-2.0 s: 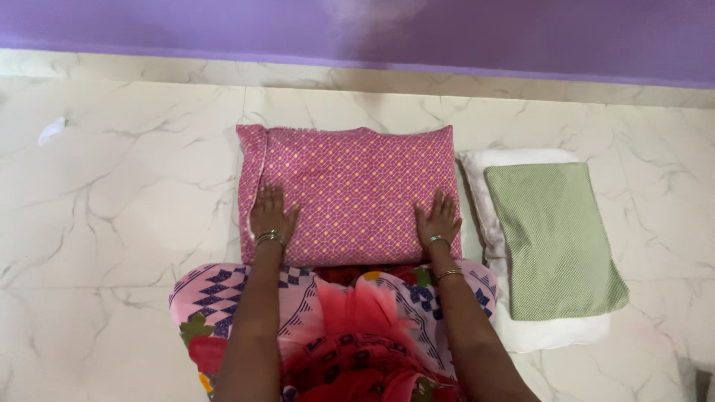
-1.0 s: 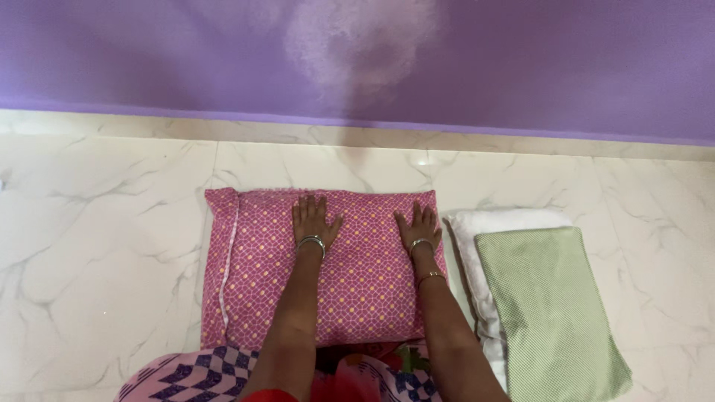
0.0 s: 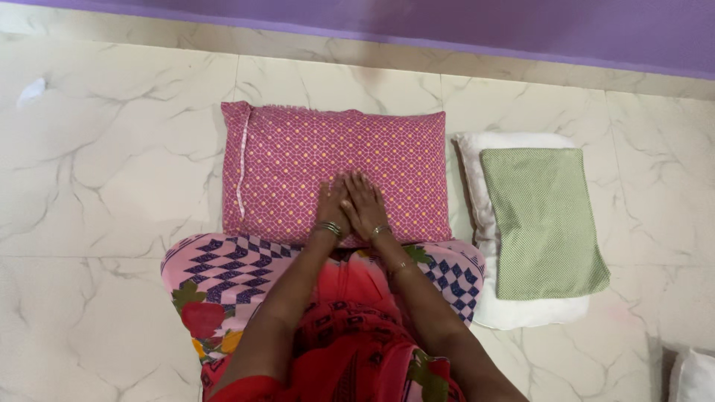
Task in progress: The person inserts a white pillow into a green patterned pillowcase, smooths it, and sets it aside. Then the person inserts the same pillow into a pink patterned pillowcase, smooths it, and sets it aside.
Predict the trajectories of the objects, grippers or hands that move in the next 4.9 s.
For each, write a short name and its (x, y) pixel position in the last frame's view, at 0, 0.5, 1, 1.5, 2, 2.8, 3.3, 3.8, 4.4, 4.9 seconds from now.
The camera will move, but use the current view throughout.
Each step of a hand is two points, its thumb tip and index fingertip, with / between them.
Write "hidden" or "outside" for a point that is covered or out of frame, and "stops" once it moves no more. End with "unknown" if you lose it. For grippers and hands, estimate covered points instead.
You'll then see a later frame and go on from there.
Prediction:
pillow in pink patterned pillowcase: (336, 175) (336, 175) (336, 175) (336, 175) (336, 175) (336, 175) (333, 160) (324, 159) (338, 165) (442, 121)
left hand: (355, 209)/(354, 179) (334, 184)/(315, 156) (329, 184)/(310, 156) (310, 189)/(284, 167) (350, 204)/(333, 169) (341, 200)/(318, 164) (304, 217)/(279, 186) (305, 235)/(288, 247) (354, 191)/(303, 157) (454, 152)/(414, 103)
right hand: (345, 198)/(351, 174) (390, 175)/(412, 152) (387, 176)/(407, 154) (406, 197)/(433, 180) (351, 199)/(369, 171) (385, 190)/(408, 164) (414, 193)/(446, 186) (414, 203)/(411, 205) (426, 251)/(407, 243) (517, 206)/(503, 196)

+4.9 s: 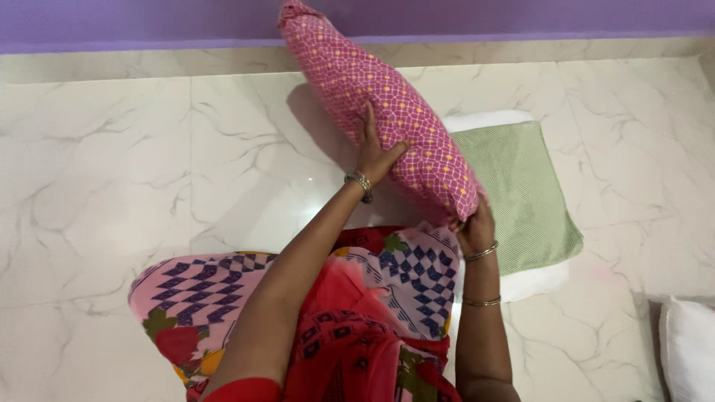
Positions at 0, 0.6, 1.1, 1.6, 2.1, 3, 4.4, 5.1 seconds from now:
pillow in pink patterned pillowcase: (385, 117) (467, 172) (506, 187) (515, 191) stops
white pillow: (503, 204) (503, 204) (503, 204) (503, 204) (621, 224) (333, 177) (306, 202) (306, 202)
green checked pillowcase: (514, 198) (514, 198) (514, 198) (514, 198) (646, 212) (322, 175) (318, 180) (324, 158)
left hand: (411, 146)/(364, 102) (454, 208)/(436, 166) (452, 234)/(445, 225) (359, 221)/(356, 206) (324, 229)/(320, 217) (235, 218)/(243, 215) (263, 226)/(238, 219) (227, 165)/(218, 149)
right hand: (479, 190)/(464, 182) (495, 259)/(480, 267) (493, 285)/(480, 313) (574, 245)/(594, 224) (626, 243)/(641, 235) (347, 237)/(338, 216) (395, 199)/(409, 187) (423, 160)/(428, 140)

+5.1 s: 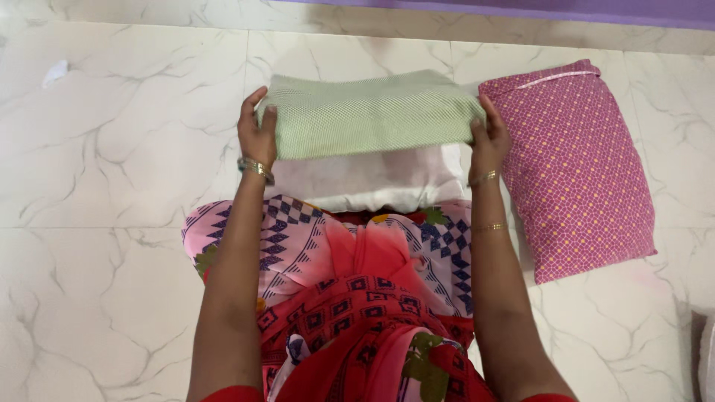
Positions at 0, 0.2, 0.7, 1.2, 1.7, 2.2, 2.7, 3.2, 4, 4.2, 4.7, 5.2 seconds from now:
white pillow: (363, 162) (363, 162) (363, 162) (363, 162) (363, 162) (363, 162) (363, 162) (363, 162) (351, 148) (362, 145) (434, 227) (429, 230)
green checked pillowcase: (369, 116) (357, 141) (357, 150) (358, 156) (380, 179) (380, 183) (358, 142) (283, 125) (263, 120) (254, 115) (259, 129) (249, 133)
left hand: (274, 114)/(266, 97) (289, 175)/(267, 156) (289, 167)/(277, 164) (379, 227)/(387, 204) (337, 197)/(323, 177) (320, 151)/(311, 157) (238, 72)/(240, 62) (300, 184)/(276, 163) (291, 174)/(278, 135) (276, 146)/(254, 113) (301, 180)/(276, 136) (290, 196)/(261, 160)
right hand: (471, 126)/(479, 106) (449, 179)/(455, 162) (429, 188)/(434, 172) (454, 180)/(434, 173) (471, 189)/(446, 180) (452, 213)/(449, 200) (476, 204)/(492, 167) (380, 212)/(383, 198) (423, 193)/(429, 159) (443, 169)/(450, 143) (485, 346)/(463, 333) (322, 164)/(321, 152)

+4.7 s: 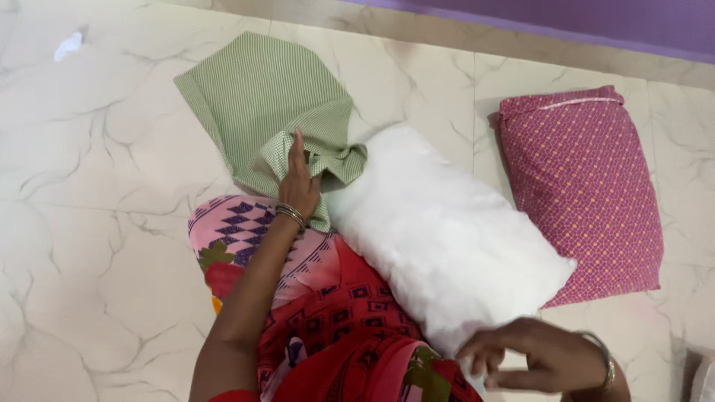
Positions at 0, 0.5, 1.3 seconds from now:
green checked pillowcase: (274, 121) (263, 124) (313, 152)
left hand: (310, 177)/(290, 130) (297, 192)/(272, 152) (343, 252)/(343, 220)
right hand: (483, 370)/(461, 353) (332, 162)/(332, 150) (446, 182)/(450, 179)

